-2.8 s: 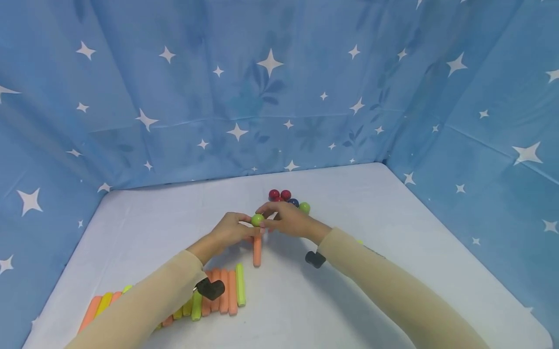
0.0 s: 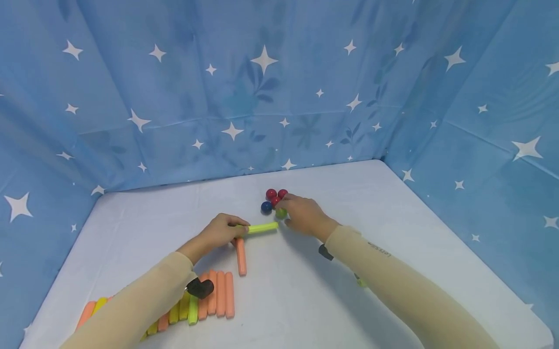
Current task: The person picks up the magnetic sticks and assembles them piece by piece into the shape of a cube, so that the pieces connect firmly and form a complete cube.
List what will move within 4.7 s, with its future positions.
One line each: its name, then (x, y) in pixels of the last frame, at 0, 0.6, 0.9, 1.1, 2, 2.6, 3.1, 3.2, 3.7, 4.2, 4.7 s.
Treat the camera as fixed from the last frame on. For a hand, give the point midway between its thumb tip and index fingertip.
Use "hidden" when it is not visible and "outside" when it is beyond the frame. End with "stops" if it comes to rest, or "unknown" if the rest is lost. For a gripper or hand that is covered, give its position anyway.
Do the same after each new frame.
green magnetic ball: (281, 212) (282, 220) stops
green magnetic ball: (302, 208) (302, 208) (302, 208) (302, 208) (302, 208) (302, 208) (302, 208) (302, 208) (301, 208) (302, 211) (270, 236)
long orange magnetic stick: (230, 295) (230, 295) (230, 295) (230, 295) (245, 290) (276, 264) (286, 247) (287, 246) (292, 240) stops
right hand: (285, 219) (290, 222) (291, 223) (283, 230) (256, 326) (284, 273) (291, 247) (291, 245) (300, 218) (305, 211) (273, 241)

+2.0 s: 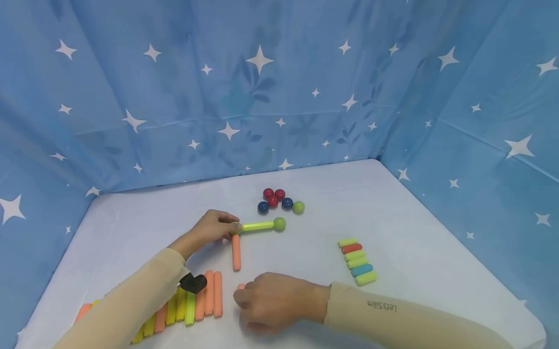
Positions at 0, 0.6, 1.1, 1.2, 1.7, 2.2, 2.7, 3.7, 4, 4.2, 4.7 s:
green magnetic ball: (299, 207) (299, 207) (299, 207) (299, 207) (297, 208) (298, 210) (267, 236) (249, 276) stops
long orange magnetic stick: (241, 290) (273, 264) (282, 246) (283, 245) (286, 238) stops
right hand: (252, 325) (281, 273) (288, 246) (288, 245) (297, 218) (302, 210) (269, 240) (255, 282) (255, 273) (267, 236) (297, 208)

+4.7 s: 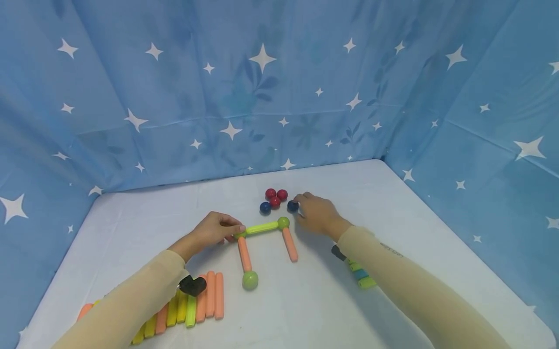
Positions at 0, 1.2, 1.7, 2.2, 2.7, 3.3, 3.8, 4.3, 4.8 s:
dark blue magnetic ball: (293, 207) (300, 269) stops
long orange magnetic stick: (219, 295) (219, 295) (219, 295) (219, 295) (218, 294) (231, 292) (248, 291) (266, 290) (267, 276)
right hand: (299, 209) (301, 267) (301, 252) (291, 246) (235, 317) (242, 332) (258, 345) (273, 295) (276, 279)

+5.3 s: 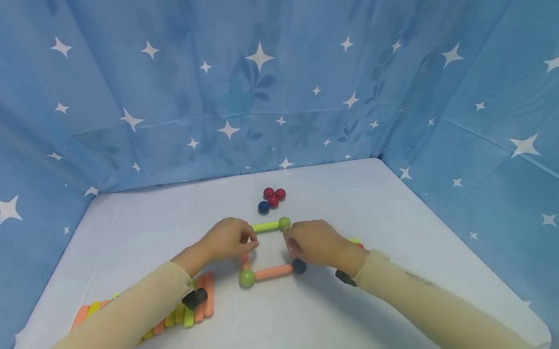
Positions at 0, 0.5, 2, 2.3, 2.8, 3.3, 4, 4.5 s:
short lime magnetic stick: (354, 240) (354, 240) (308, 217) (271, 229) (252, 231) (248, 234) (253, 238) (253, 238)
left hand: (260, 246) (269, 279) (245, 225) stops
right hand: (295, 253) (305, 267) (314, 222) (277, 231) (260, 239) (256, 240) (227, 306) (222, 321)

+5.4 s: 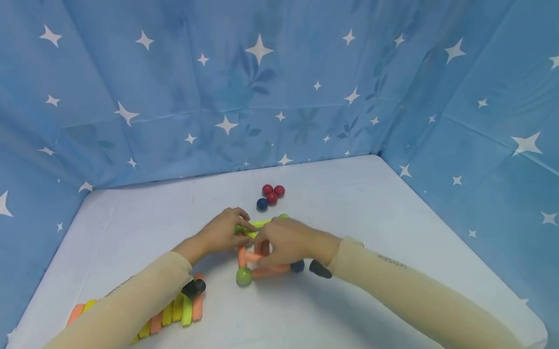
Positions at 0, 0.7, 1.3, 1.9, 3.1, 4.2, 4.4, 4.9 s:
long orange magnetic stick: (271, 270) (271, 270) (271, 270) (271, 270) (264, 282) (273, 278) stops
long orange magnetic stick: (256, 258) (275, 249) (277, 251) (278, 256) stops
long orange magnetic stick: (197, 301) (197, 301) (197, 301) (197, 301) (197, 301) (223, 334) (237, 339) (248, 341)
left hand: (256, 237) (257, 238) (254, 226) (246, 227) stops
right hand: (260, 268) (275, 249) (283, 244) (303, 267) (266, 284) outside outside (252, 345)

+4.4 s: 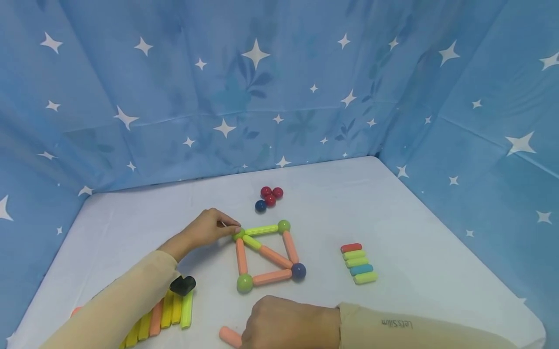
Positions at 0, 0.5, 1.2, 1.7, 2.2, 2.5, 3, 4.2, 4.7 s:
dark blue magnetic ball: (260, 207) (260, 207) (260, 207) (260, 207) (260, 207) (260, 206) (262, 209) (239, 238) (241, 250)
long orange magnetic stick: (235, 339) (247, 342) (241, 268) (243, 265) (243, 267) stops
left hand: (244, 230) (243, 230) (243, 240) (246, 273) (249, 276) (250, 276) (249, 276) (249, 275) (242, 249)
right hand: outside (250, 346) (243, 273) (248, 266) (277, 207) (269, 210) (267, 209) (241, 237) (243, 249)

